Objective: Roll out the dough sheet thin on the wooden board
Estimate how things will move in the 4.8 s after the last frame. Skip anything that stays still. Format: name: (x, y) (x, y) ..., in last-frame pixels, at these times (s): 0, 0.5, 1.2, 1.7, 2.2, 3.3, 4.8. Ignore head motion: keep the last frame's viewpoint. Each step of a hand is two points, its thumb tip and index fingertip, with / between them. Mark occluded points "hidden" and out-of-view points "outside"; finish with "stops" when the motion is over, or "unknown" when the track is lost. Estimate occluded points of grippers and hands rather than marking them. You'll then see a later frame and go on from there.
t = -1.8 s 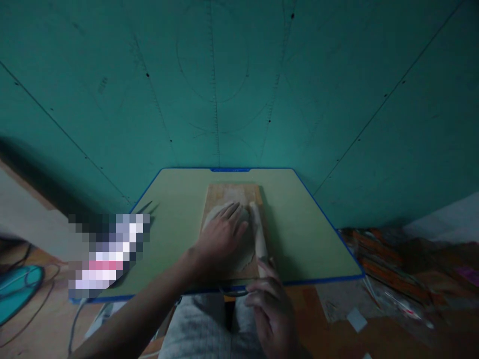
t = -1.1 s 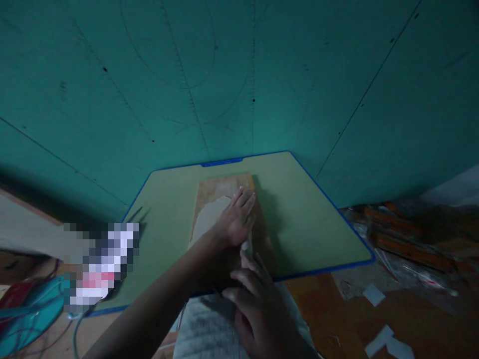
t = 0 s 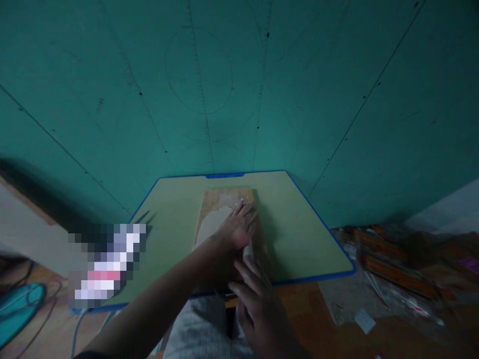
wooden rolling pin: (247, 245) (253, 253) (227, 247) (226, 243) (229, 230) (237, 186) (236, 188)
left hand: (254, 223)/(257, 214) (252, 241)/(254, 231) (200, 249)/(203, 236) (201, 228)/(200, 237) (203, 212)/(201, 219) (217, 259)/(213, 236) (218, 259)/(214, 234)
right hand: (245, 299)/(228, 287) (266, 290)/(255, 261) (246, 255)/(242, 248) (248, 228)/(244, 220) (249, 216)/(244, 204) (214, 201)/(226, 214) (212, 207)/(223, 216)

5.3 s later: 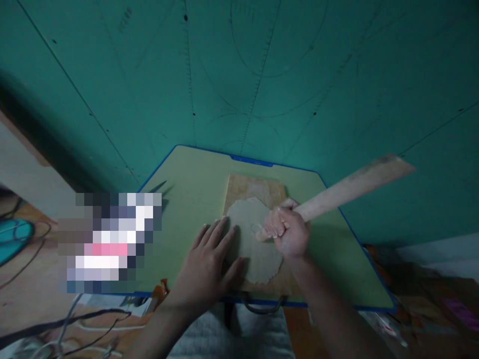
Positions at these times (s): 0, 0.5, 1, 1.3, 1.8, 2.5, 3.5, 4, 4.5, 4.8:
wooden rolling pin: (322, 203) (304, 197) (304, 196) (312, 196) (269, 194) (358, 208) (309, 193) (291, 187) (293, 183) (288, 181)
left hand: (242, 259)/(238, 228) (242, 259)/(239, 228) (241, 257)/(237, 227) (241, 257)/(237, 228) (242, 257)/(238, 228) (250, 250)/(254, 235) (242, 249)/(250, 233) (243, 252)/(250, 233) (244, 252)/(248, 231) (244, 252)/(248, 228)
right hand: (279, 208)/(286, 226) (260, 212)/(266, 226) (274, 204)/(282, 219) (277, 201)/(285, 216) (242, 210)/(253, 221) (314, 209)/(323, 230) (280, 195)/(284, 220) (265, 191)/(271, 213) (268, 188)/(272, 207) (265, 185)/(268, 203)

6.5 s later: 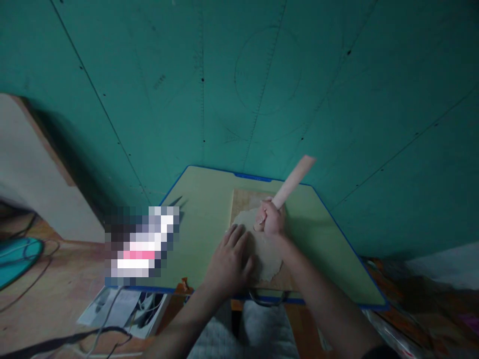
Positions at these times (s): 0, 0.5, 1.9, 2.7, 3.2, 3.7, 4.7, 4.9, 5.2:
wooden rolling pin: (282, 195) (265, 198) (264, 200) (277, 211) (279, 222) (316, 218) (284, 200) (275, 198) (311, 208)
left hand: (250, 256)/(250, 235) (250, 256)/(249, 232) (248, 258)/(238, 233) (248, 258)/(238, 233) (252, 264)/(240, 233) (251, 262)/(238, 233) (250, 262)/(239, 233) (252, 262)/(242, 232) (270, 258)/(263, 232)
right hand: (261, 201)/(266, 214) (245, 210)/(252, 219) (238, 217)/(247, 226) (252, 217)/(259, 228) (247, 229)/(256, 239) (287, 219)/(293, 234) (261, 207)/(268, 219) (254, 208)/(261, 219) (284, 210)/(290, 225)

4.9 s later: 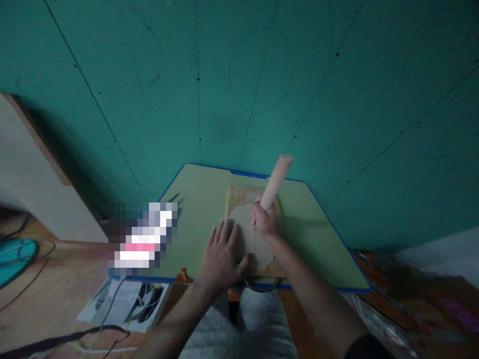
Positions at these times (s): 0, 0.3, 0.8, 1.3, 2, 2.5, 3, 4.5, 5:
wooden rolling pin: (269, 193) (303, 202) (313, 216) (250, 237) (246, 226) (246, 225) (254, 234) (255, 225) (248, 239)
left hand: (249, 254)/(239, 227) (266, 251)/(259, 227) (258, 258)/(256, 236) (229, 233)/(226, 214) (240, 210)/(231, 200) (240, 209)/(233, 198) (242, 226)/(236, 210) (242, 214)/(238, 204) (229, 251)/(234, 235)
right hand: (250, 203)/(257, 214) (278, 205)/(284, 219) (292, 219)/(301, 237) (264, 232)/(267, 241) (258, 210)/(254, 206) (257, 209)/(254, 204) (265, 245)/(269, 224) (265, 231)/(263, 213) (271, 249)/(259, 231)

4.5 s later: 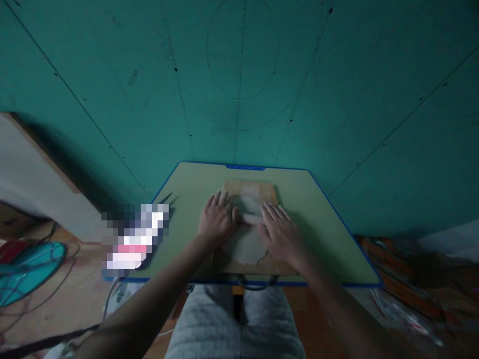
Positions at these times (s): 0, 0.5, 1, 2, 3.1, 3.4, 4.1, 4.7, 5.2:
wooden rolling pin: (250, 219) (242, 235) (236, 224) (238, 258) (197, 214) (199, 215) (202, 215) stops
flat round dough sheet: (246, 229) (246, 229) (246, 229) (246, 229) (243, 233) (248, 236) (249, 240) (248, 237) (253, 224)
left hand: (235, 209)/(232, 199) (222, 248)/(227, 232) (218, 217)/(217, 222) (223, 284)/(217, 253) (180, 240)/(185, 253) (184, 239)/(188, 251) (186, 240)/(191, 251) stops
right hand: (261, 225)/(259, 207) (267, 244)/(254, 225) unknown

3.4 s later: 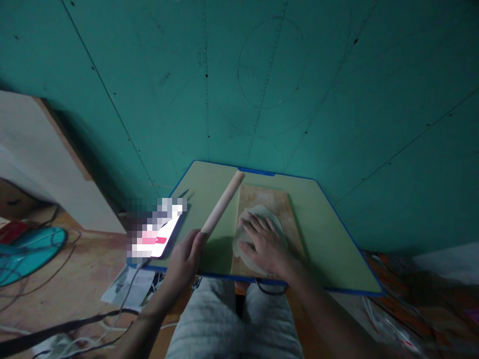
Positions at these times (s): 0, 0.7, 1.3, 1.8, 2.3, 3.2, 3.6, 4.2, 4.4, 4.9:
wooden rolling pin: (217, 212) (219, 213) (220, 217) (221, 216) (219, 214) (246, 224) (245, 234) (260, 256) (266, 265) (274, 240)
flat round dough sheet: (260, 237) (260, 241) (261, 237) (265, 226) stops
left hand: (204, 234)/(205, 246) (206, 235)/(207, 246) (208, 236)/(207, 245) (208, 237)/(207, 245) (206, 235)/(206, 244) (227, 235)/(223, 238) (220, 263)/(228, 244) (237, 299)/(255, 272) (243, 307)/(264, 278) (256, 248)/(256, 233)
right hand: (240, 242)/(240, 221) (243, 237)/(242, 218) (247, 267)/(245, 241) (256, 249)/(251, 230) (306, 217)/(300, 214) (263, 191)/(260, 189) (242, 202)/(241, 200) (267, 228)/(260, 212) (276, 235)/(267, 217) (305, 230)/(297, 239)

